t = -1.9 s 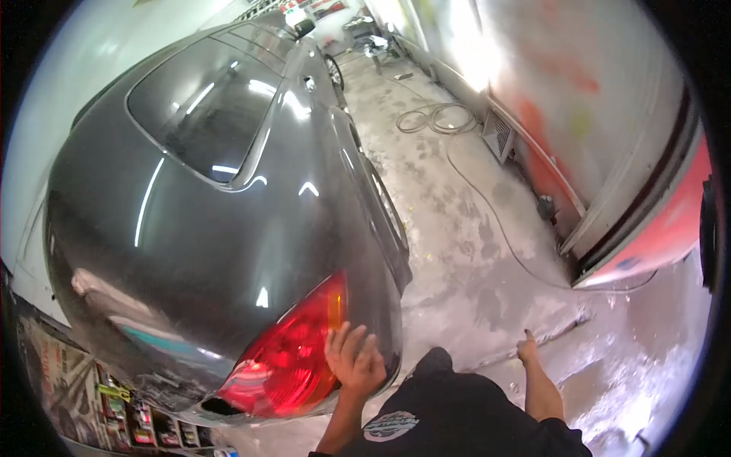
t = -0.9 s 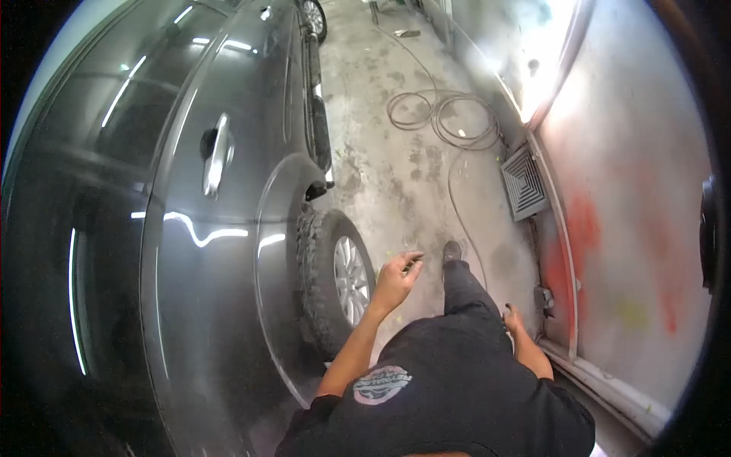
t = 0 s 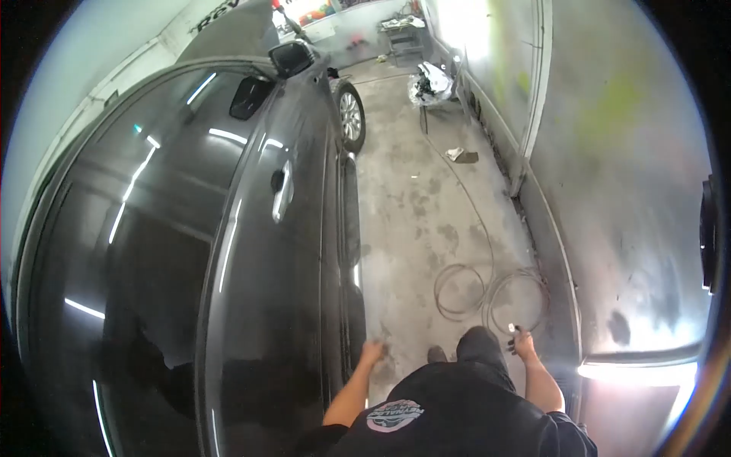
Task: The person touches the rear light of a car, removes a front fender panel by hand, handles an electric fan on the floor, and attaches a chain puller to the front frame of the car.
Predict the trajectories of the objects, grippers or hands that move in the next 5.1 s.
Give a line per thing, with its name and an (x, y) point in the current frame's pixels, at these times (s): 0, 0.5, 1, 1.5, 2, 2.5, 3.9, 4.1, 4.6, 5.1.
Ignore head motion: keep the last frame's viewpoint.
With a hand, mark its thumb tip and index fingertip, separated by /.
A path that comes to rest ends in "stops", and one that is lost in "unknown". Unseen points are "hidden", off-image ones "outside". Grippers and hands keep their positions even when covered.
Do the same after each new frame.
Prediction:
left hand: (382, 340)/(385, 344) (386, 238)/(386, 246) (372, 161)/(373, 166) (347, 74)/(350, 77) (330, 61)/(331, 61) (324, 61)/(325, 60) (327, 64)/(323, 68) (325, 62)/(322, 65) (328, 73)/(326, 71) (329, 61)/(326, 66)
right hand: (515, 335)/(515, 324) (492, 217)/(492, 213) (429, 108)/(430, 111) (413, 79)/(414, 85) (369, 55)/(369, 62) (336, 57)/(332, 64) (328, 57)/(323, 60) (328, 56)/(323, 60) (329, 60)/(325, 64) (326, 60)/(321, 66)

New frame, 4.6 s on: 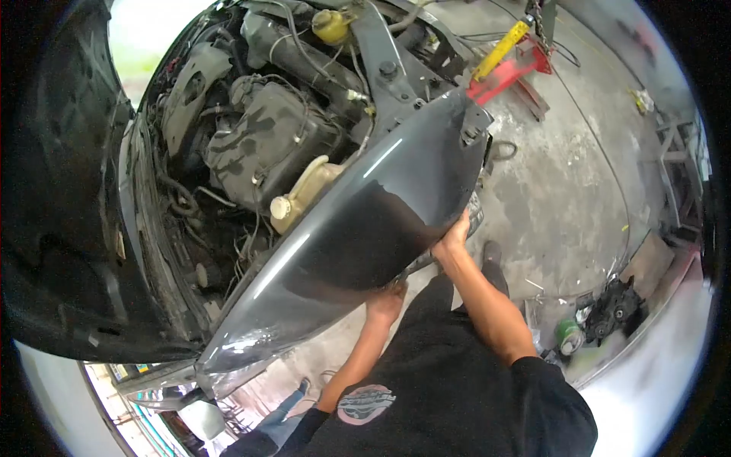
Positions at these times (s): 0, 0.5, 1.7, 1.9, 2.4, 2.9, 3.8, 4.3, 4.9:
dark gray front fender panel: (360, 234) (381, 247) (373, 235) (374, 234) (377, 241) (391, 239) (378, 231) (377, 237) (385, 237)
left hand: (375, 278)/(381, 268) (424, 249)/(414, 236) (407, 247)/(412, 240) (420, 254)/(423, 246) (427, 263)/(424, 248) (431, 254)/(433, 243) (427, 258)/(436, 255) stops
right hand: (463, 201)/(443, 190) (455, 196)/(424, 192) (453, 216)/(431, 210) (453, 209)/(431, 203) (461, 207)/(429, 201) (463, 199)/(426, 193) (470, 200)/(447, 199) (463, 203)/(439, 194) (464, 198)/(440, 189)

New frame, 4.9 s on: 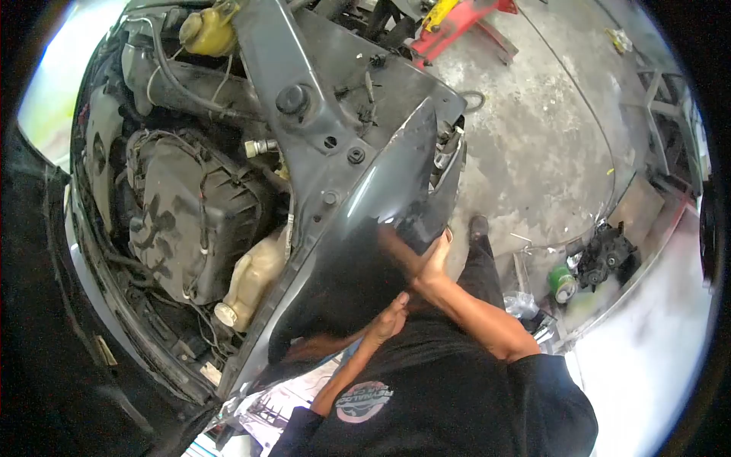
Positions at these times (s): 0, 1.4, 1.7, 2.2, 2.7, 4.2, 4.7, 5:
dark gray front fender panel: (354, 263) (362, 266) (357, 268) (351, 265) (354, 259) (331, 258) stops
left hand: (403, 295)/(415, 279) (404, 306)/(408, 294) (401, 304)/(406, 293) (397, 297)/(401, 292) (403, 300)/(405, 290) (410, 292)/(420, 274) (486, 367)/(488, 345) outside
right hand: (439, 221)/(408, 210) (445, 229)/(405, 224) (445, 232)/(404, 227) (442, 218)/(408, 212) (442, 222)/(408, 213) (440, 224)/(417, 213) (493, 230)/(480, 224) (547, 255)/(540, 250)

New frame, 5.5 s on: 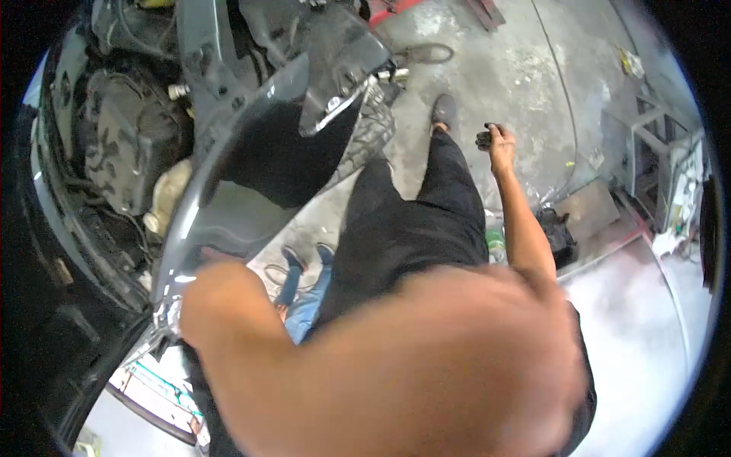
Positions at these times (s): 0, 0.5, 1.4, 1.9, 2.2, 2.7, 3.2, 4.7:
dark gray front fender panel: (254, 174) (260, 193) (280, 199) (262, 179) (243, 187) (226, 182) (235, 183) (254, 159)
left hand: (476, 354)/(523, 315) (228, 120)/(188, 99) (229, 115)/(193, 102) (221, 154)/(197, 140) (274, 265)/(275, 252) (228, 285)/(240, 252) (226, 288)/(226, 255) (224, 274)/(226, 255)
right hand: (490, 128)/(484, 126) (366, 109)/(363, 95) (366, 72)/(354, 78) (345, 154)/(343, 148) (339, 161)/(334, 151) (341, 169)/(323, 152) (339, 169)/(319, 149) (342, 161)/(315, 140)

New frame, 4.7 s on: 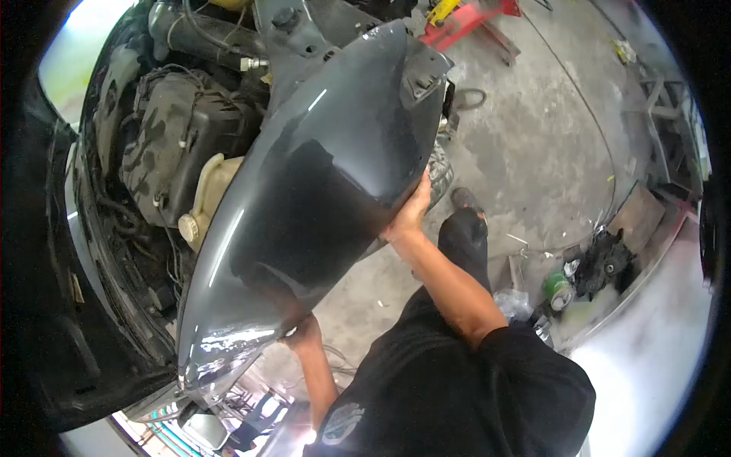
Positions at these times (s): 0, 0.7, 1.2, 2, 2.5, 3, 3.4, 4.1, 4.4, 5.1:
dark gray front fender panel: (311, 206) (310, 208) (315, 215) (337, 210) (349, 181) (365, 260) (356, 249) (357, 227) (352, 230) (349, 216)
right hand: (430, 166)/(395, 150) (428, 169)/(396, 155) (425, 166)/(395, 153) (429, 171)/(394, 164) (427, 158)/(400, 143) (427, 184)/(401, 182) (441, 173)/(411, 146) (424, 162)/(397, 151) (437, 177)/(416, 151) (427, 159)/(393, 150)

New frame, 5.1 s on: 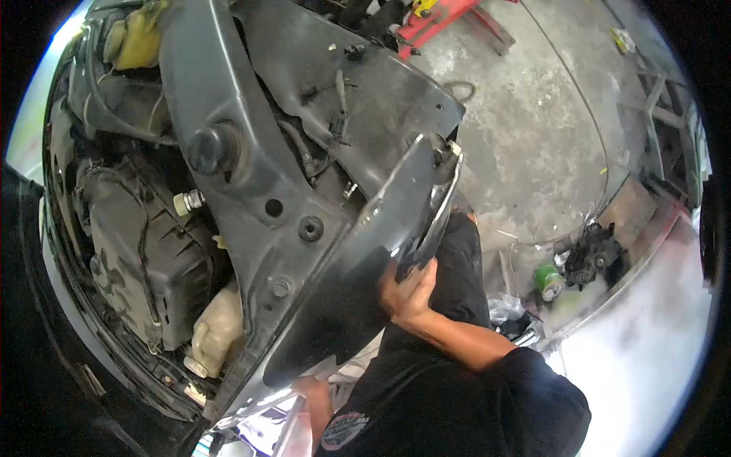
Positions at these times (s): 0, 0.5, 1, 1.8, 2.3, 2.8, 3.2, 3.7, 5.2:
dark gray front fender panel: (345, 286) (329, 274) (310, 281) (347, 281) (335, 277) (297, 308) (275, 326) (285, 328) (266, 454)
left hand: (287, 362)/(292, 345) (277, 358)/(279, 340) (269, 357)/(270, 339) (300, 365)/(297, 355) (301, 362)/(291, 353) (288, 373)/(290, 351) (303, 382)/(310, 353) (302, 377)/(306, 352) (274, 443)/(256, 443)
right hand: (432, 255)/(391, 234) (426, 253)/(390, 238) (432, 254)/(402, 235) (432, 256)/(394, 240) (431, 250)/(392, 233) (435, 254)/(397, 232) (453, 253)/(413, 240) (429, 251)/(392, 234) (544, 255)/(541, 250)

